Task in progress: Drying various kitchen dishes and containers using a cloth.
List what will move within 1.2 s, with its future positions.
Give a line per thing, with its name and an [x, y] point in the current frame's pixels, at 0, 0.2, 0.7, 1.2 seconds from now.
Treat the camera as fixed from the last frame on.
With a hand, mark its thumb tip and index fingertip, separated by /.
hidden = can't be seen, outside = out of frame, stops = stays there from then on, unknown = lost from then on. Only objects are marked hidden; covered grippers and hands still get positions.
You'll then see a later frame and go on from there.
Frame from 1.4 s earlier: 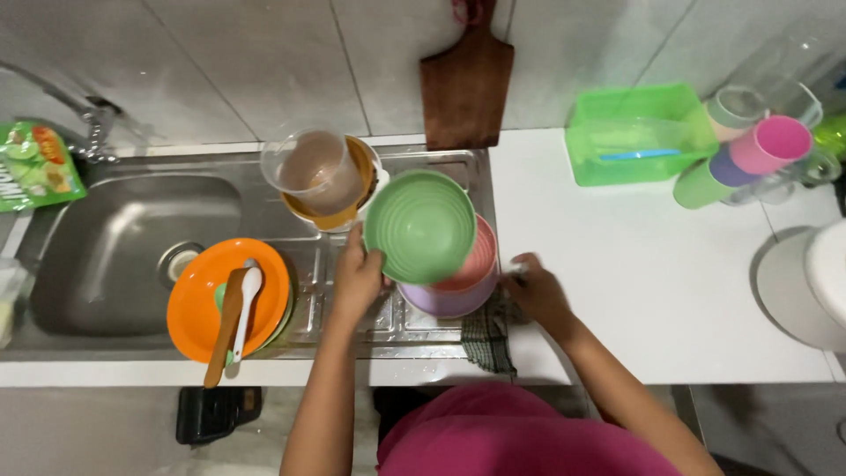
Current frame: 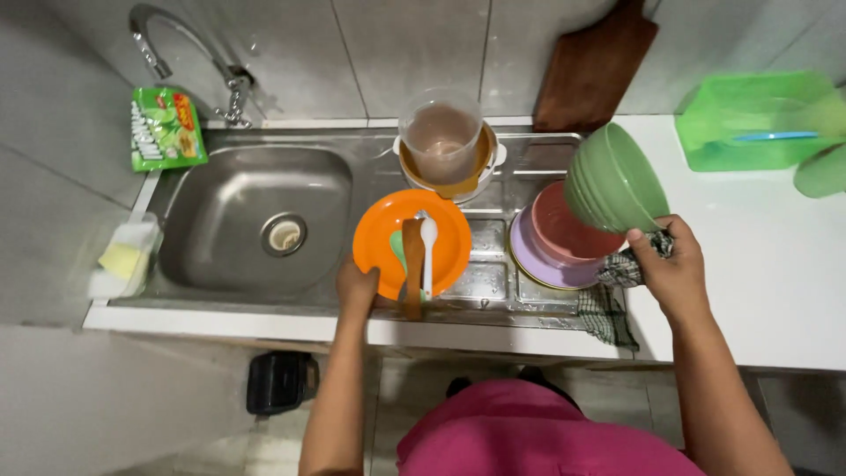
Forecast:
green ribbed bowl: [613, 182] [626, 190] [625, 193] [654, 189]
orange plate with utensils: [412, 245] [436, 252] [471, 257] [471, 257]
checkered dish cloth: [627, 266] [636, 273] [634, 270] [656, 271]
left hand: [375, 268]/[361, 257] [408, 283]/[384, 265] [415, 252]/[396, 250] [421, 163]/[420, 162]
right hand: [635, 230]/[644, 232] [646, 238]/[651, 241] [655, 230]/[652, 225] [681, 231]/[675, 228]

